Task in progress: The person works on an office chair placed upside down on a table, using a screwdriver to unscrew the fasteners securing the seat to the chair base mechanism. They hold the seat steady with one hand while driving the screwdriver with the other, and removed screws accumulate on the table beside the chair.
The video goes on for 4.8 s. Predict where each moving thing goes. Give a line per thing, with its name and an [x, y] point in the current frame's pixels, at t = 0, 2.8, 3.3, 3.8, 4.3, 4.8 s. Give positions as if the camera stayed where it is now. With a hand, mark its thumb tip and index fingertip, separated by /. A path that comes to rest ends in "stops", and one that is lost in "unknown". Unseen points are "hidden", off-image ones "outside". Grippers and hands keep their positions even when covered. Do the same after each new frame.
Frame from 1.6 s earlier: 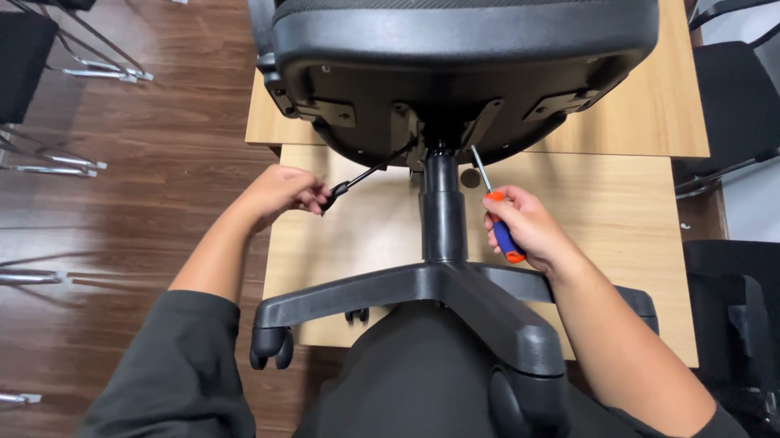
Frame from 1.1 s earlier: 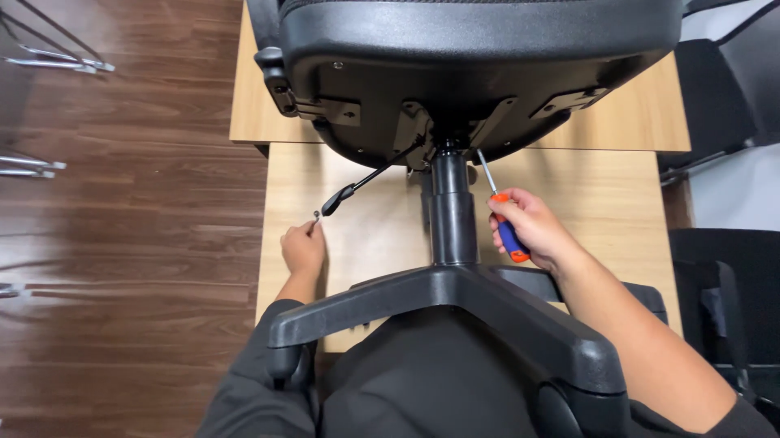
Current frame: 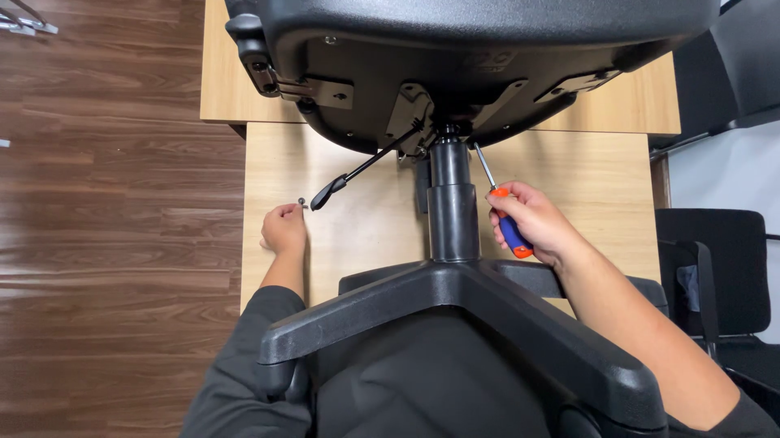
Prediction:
orange and blue screwdriver: [506, 213] [498, 190] [496, 190] [486, 199] [485, 194] [481, 194]
black office chair: [451, 97] hidden [468, 108] [474, 115] [471, 113] [460, 116]
small black screw: [305, 207] [328, 217] stops
right hand: [491, 197]/[490, 200] [491, 181]/[486, 184] [486, 183]/[487, 184] [474, 188]/[473, 201] [473, 178]/[476, 194] [470, 189]/[484, 197]

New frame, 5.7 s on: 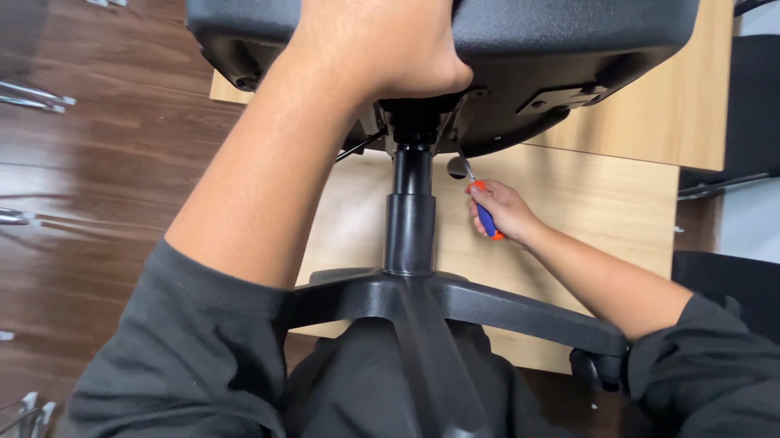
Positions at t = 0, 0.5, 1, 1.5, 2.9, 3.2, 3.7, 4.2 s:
orange and blue screwdriver: [481, 202] [464, 202] [463, 204] [461, 202] [466, 208] [461, 218] stops
black office chair: [417, 112] [422, 118] [426, 123] [424, 125] [427, 128] stops
right hand: [475, 188]/[466, 197] [458, 194]/[455, 205] [454, 194]/[455, 206] [454, 193]/[448, 205] [454, 198]/[462, 206] [469, 197]/[451, 207] stops

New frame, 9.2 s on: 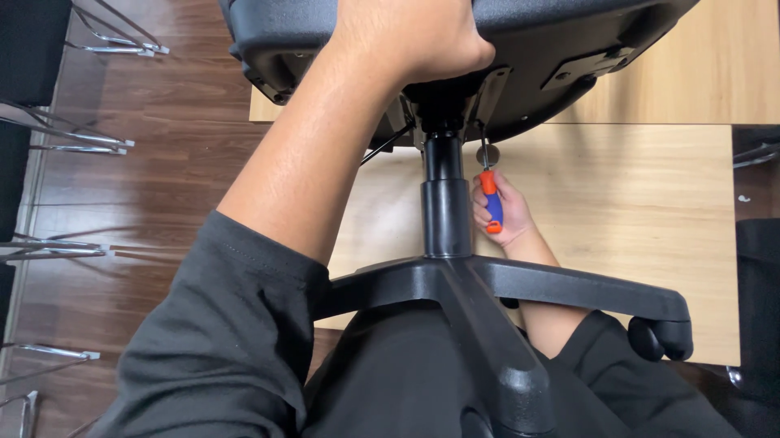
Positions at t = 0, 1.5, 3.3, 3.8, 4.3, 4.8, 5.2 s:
black office chair: [441, 100] [439, 96] [460, 95] [460, 97] [460, 100] [463, 100] [458, 96]
left hand: [468, 45]/[443, 26] [460, 40]/[440, 25] [500, 32]/[481, 32] unknown
right hand: [494, 171]/[479, 186] [480, 176]/[474, 186] [489, 172]/[483, 181] [485, 173]/[478, 185] [501, 175]/[486, 187] [498, 180]/[481, 191] [485, 176]/[493, 184]

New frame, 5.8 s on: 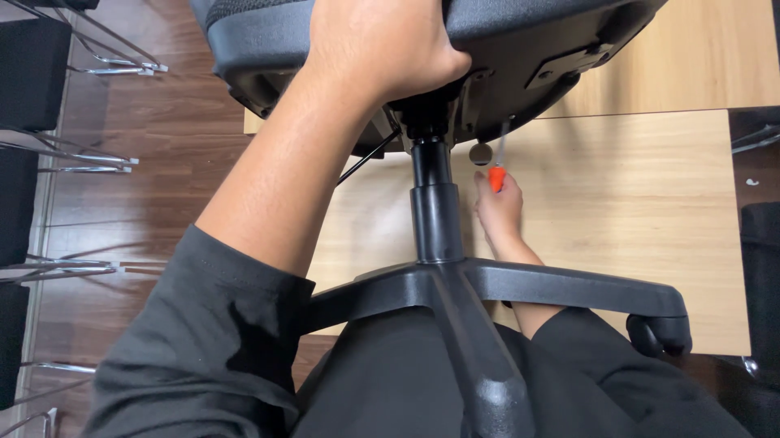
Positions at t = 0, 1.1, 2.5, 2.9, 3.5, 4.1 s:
orange and blue screwdriver: [497, 181] [497, 138] [498, 136] [501, 136] [508, 200] [509, 214]
right hand: [478, 173]/[482, 178] [487, 116]/[482, 114] [487, 118]/[481, 122] [488, 126]/[484, 123] [490, 202]/[491, 200] [489, 197]/[477, 208]

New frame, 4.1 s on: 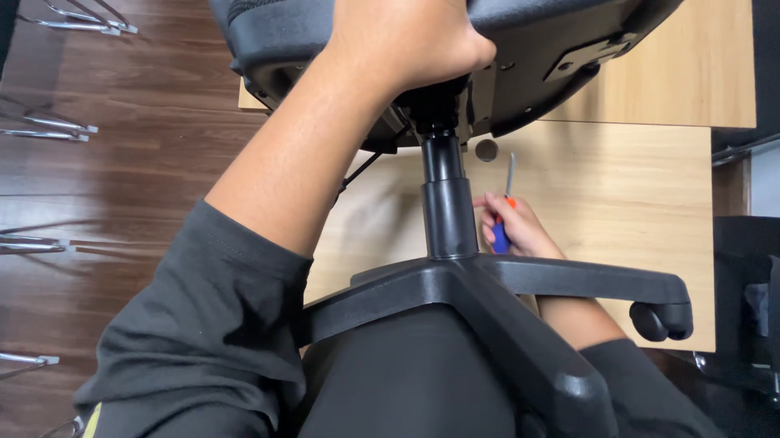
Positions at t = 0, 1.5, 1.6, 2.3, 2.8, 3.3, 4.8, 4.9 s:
orange and blue screwdriver: [506, 213] [487, 213] [488, 215] [466, 127] outside outside [361, 36] [388, 50]
small black screw: hidden hidden hidden hidden [389, 47] hidden [359, 99] [351, 124]
left hand: [473, 47]/[451, 19] [441, 46]/[425, 28] [442, 47]/[426, 28] [431, 52]/outside [441, 63]/outside outside [351, 43]/[381, 49] [331, 105]/[346, 104]
right hand: [488, 195]/[474, 206] [481, 213]/[454, 214] [483, 211]/[459, 216] unknown

